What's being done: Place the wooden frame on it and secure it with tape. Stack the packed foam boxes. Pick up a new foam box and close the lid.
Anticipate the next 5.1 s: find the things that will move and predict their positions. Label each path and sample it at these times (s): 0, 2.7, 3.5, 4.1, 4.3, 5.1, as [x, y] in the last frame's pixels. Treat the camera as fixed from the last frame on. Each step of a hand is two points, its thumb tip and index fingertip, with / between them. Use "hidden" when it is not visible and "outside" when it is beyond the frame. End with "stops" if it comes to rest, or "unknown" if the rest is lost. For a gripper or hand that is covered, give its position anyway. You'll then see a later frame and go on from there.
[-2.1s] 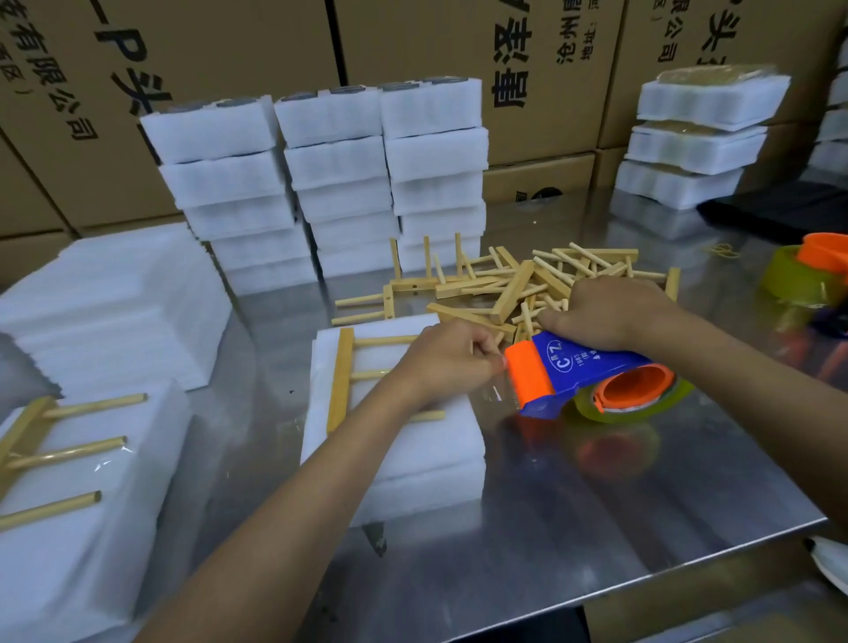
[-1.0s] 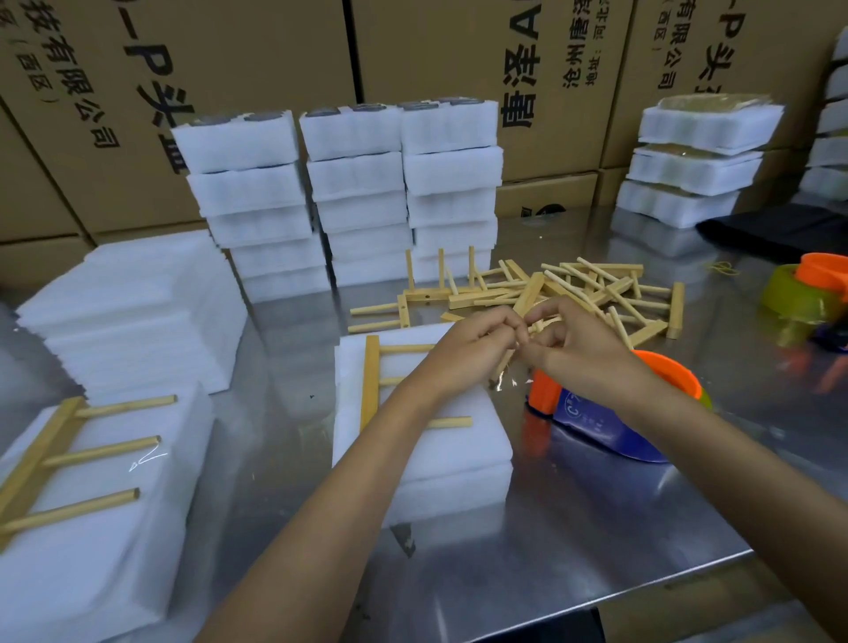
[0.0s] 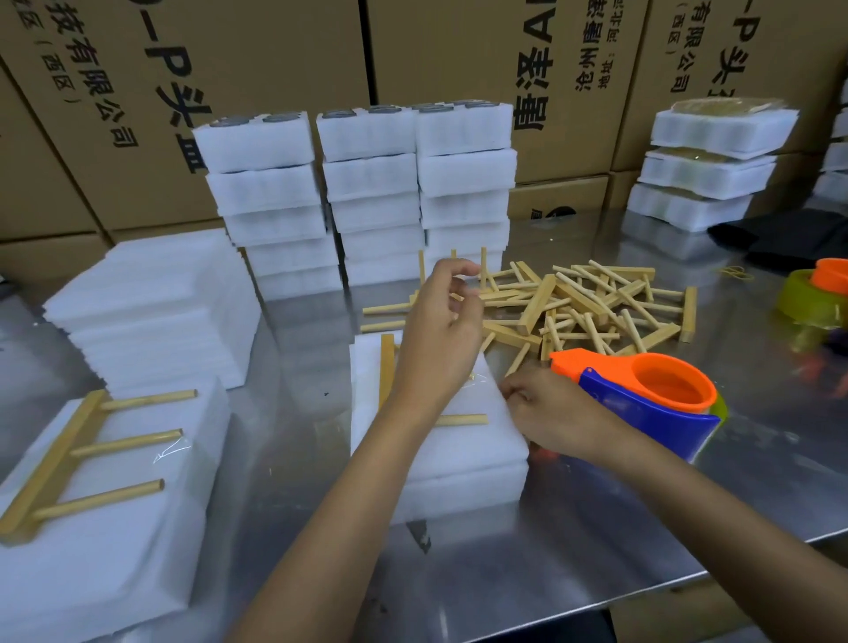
white foam box holding six cups: [254, 142] [254, 142] [246, 139] [320, 209] [359, 358] [387, 410]
left hand: [470, 287]/[482, 269] [310, 325]/[339, 326] [299, 317]/[331, 314] [283, 325]/[312, 319] [273, 334]/[314, 325] [340, 340]/[322, 327]
right hand: [516, 394]/[498, 417] [310, 269]/[319, 277] [289, 151]/[281, 120] [375, 263]/[386, 224] [416, 402]/[418, 365] [388, 420]/[395, 384]

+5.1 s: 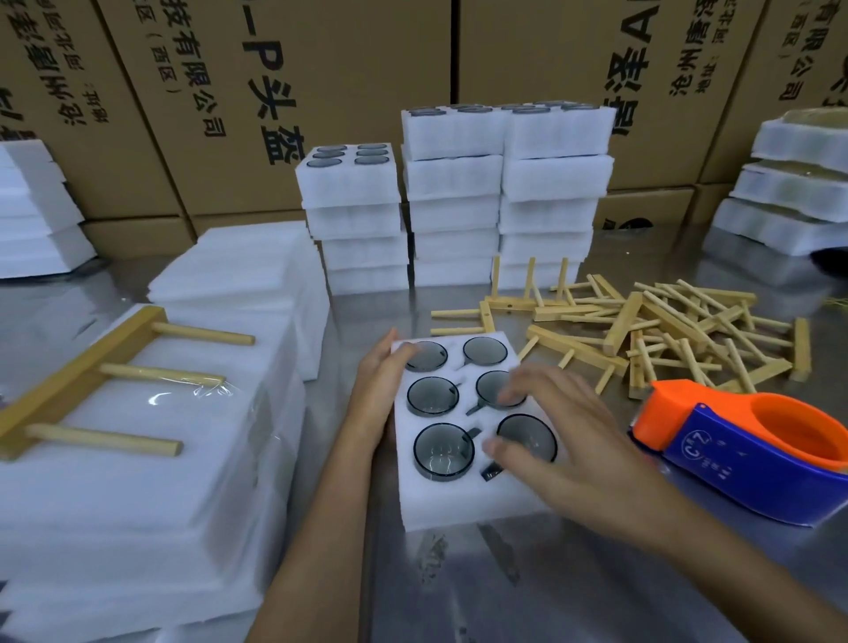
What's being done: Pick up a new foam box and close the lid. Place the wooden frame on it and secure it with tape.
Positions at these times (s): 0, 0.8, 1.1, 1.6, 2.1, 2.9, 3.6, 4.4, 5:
white foam box holding six cups: [470, 424] [472, 436] [472, 436] [472, 436] [472, 436] [481, 477] [487, 485] [501, 507] [503, 518]
white foam lid sheet: [236, 261] [236, 261] [225, 265] [237, 263] [344, 214] [477, 405] [481, 411] [496, 420] [499, 439]
wooden frame with three pegs: [572, 353] [572, 353] [572, 353] [572, 353] [572, 353] [572, 353] [571, 368] [500, 297] [471, 415]
left hand: [418, 344]/[396, 327] [355, 343]/[376, 334] [353, 340]/[377, 332] [356, 342]/[379, 333] [355, 341]/[377, 333] [383, 356]/[381, 363] [418, 347]/[406, 335] [432, 357]/[422, 347] [434, 353]/[425, 345]
right hand: [492, 440]/[493, 400] [270, 285]/[263, 231] [259, 293]/[259, 260] [266, 285]/[275, 269] [416, 238]/[405, 213] [516, 382]/[500, 369] [550, 348]/[555, 348] [490, 271]/[462, 266] [451, 405]/[445, 361]

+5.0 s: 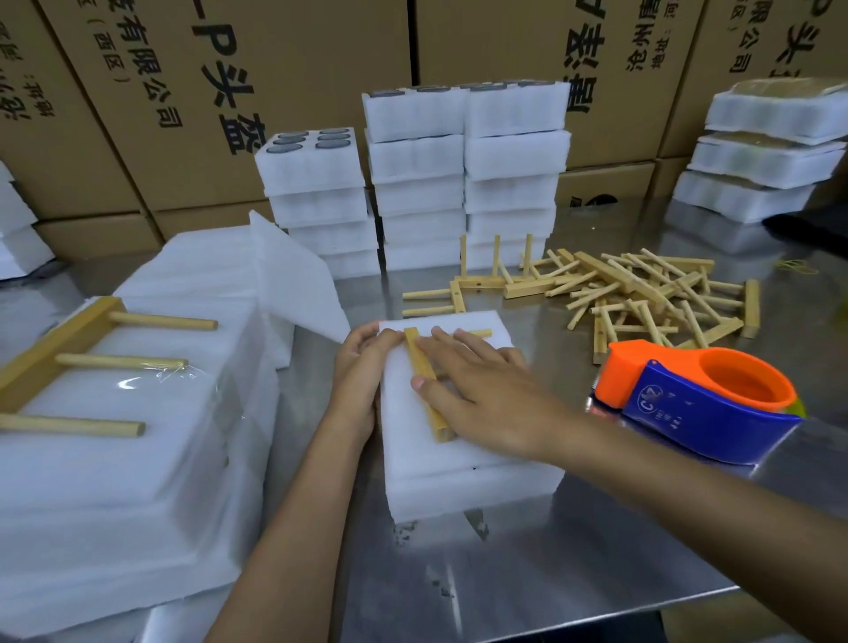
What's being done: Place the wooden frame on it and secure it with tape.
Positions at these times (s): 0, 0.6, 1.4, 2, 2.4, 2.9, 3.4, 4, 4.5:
blue and orange tape dispenser: [700, 400] [700, 400] [706, 351] [587, 316] [599, 318] [636, 307] [636, 329] [588, 303] [650, 328]
white foam lid sheet: [464, 404] [480, 406] [485, 412] stops
wooden frame with three pegs: [435, 382] [474, 392] stops
left hand: [403, 330]/[394, 324] [403, 323]/[404, 324] [412, 290]/[414, 270] [469, 288]/[499, 278] [491, 288]/[520, 285] [364, 281]/[380, 274] [349, 350]/[364, 336] [334, 344]/[350, 340] [325, 344]/[330, 340]
right hand: [417, 376]/[411, 335] [573, 342]/[589, 329] [717, 263]/[712, 287] [578, 214]/[580, 239] [586, 225]/[603, 293] [569, 222]/[602, 270] [593, 243]/[628, 300] [572, 229]/[586, 284] [564, 253]/[620, 291]

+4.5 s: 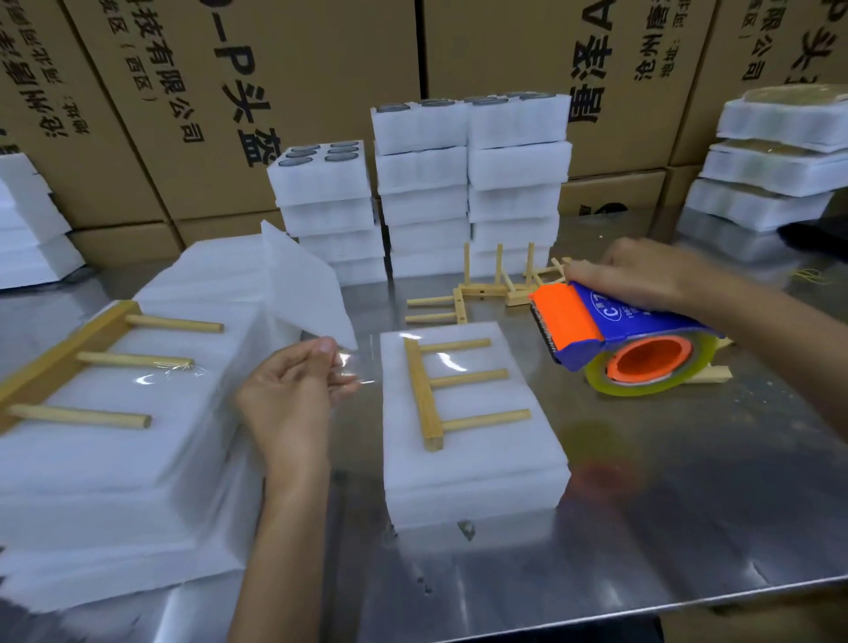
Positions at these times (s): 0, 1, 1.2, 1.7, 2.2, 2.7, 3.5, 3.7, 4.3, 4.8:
blue and orange tape dispenser: [623, 335] [597, 368] [597, 368] [602, 366] [614, 365] [620, 367] [705, 358] [702, 360] [770, 369] [767, 369]
left hand: [324, 346]/[328, 343] [385, 426]/[375, 403] [349, 367]/[355, 338] [498, 342]/[493, 319] [501, 342]/[499, 323] [503, 343]/[503, 323] [504, 345]/[504, 327] [518, 336]/[507, 320] [524, 360]/[511, 326] [607, 364]/[602, 374]
right hand: [556, 262]/[612, 299] [535, 305]/[579, 336] [536, 305]/[577, 336] [561, 301]/[578, 330] [567, 297]/[594, 334] [568, 299]/[599, 337] [642, 290]/[665, 322] [641, 289]/[667, 327] [691, 296]/[723, 329] [686, 299]/[729, 336]

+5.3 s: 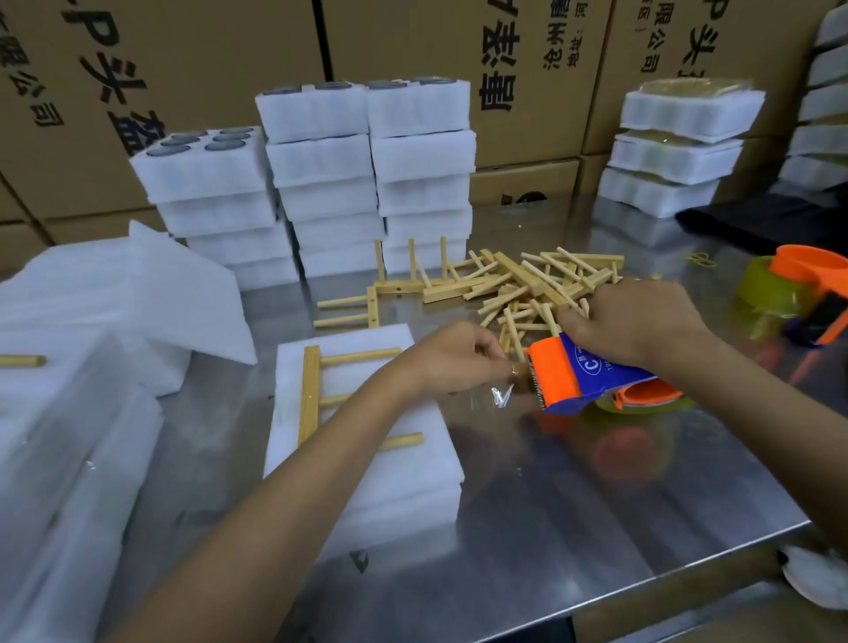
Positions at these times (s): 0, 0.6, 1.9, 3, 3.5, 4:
blue and orange tape dispenser: [603, 371] [593, 382] [605, 396] stops
white foam box holding six cups: [384, 506] [384, 506] [384, 506] [361, 486] [343, 399] [327, 395]
white foam lid sheet: [368, 427] [368, 427] [368, 427] [361, 420] [341, 341] [322, 337]
wooden frame with three pegs: [325, 395] [325, 395] [325, 395] [341, 403] [306, 326] [290, 325]
left hand: [512, 364]/[504, 376] [512, 382]/[508, 385] [496, 348]/[515, 348] [324, 384]/[328, 375] [274, 323]/[290, 297] [260, 318]/[266, 291]
right hand: [556, 302]/[601, 324] [557, 315]/[591, 339] [530, 319]/[556, 285] [453, 425]/[447, 427] [428, 338]/[415, 327] [398, 350]/[379, 354]

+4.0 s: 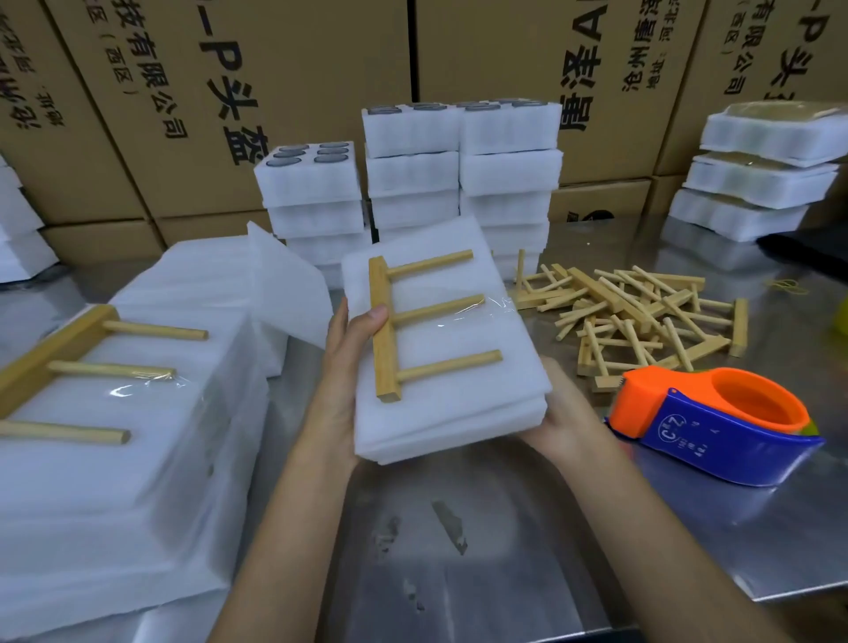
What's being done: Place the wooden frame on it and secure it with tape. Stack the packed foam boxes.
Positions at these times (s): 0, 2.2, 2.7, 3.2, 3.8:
white foam box holding six cups: [448, 384] outside [7, 378] [96, 377] [96, 377]
white foam lid sheet: [448, 331] [1, 288] [5, 302] [80, 296] [80, 296]
wooden frame with three pegs: [404, 321] [18, 246] [35, 247] stops
right hand: [496, 352]/[485, 353] [106, 245]/[143, 312] [149, 253]/[209, 335] [334, 267]/[348, 279] [331, 191]/[333, 160]

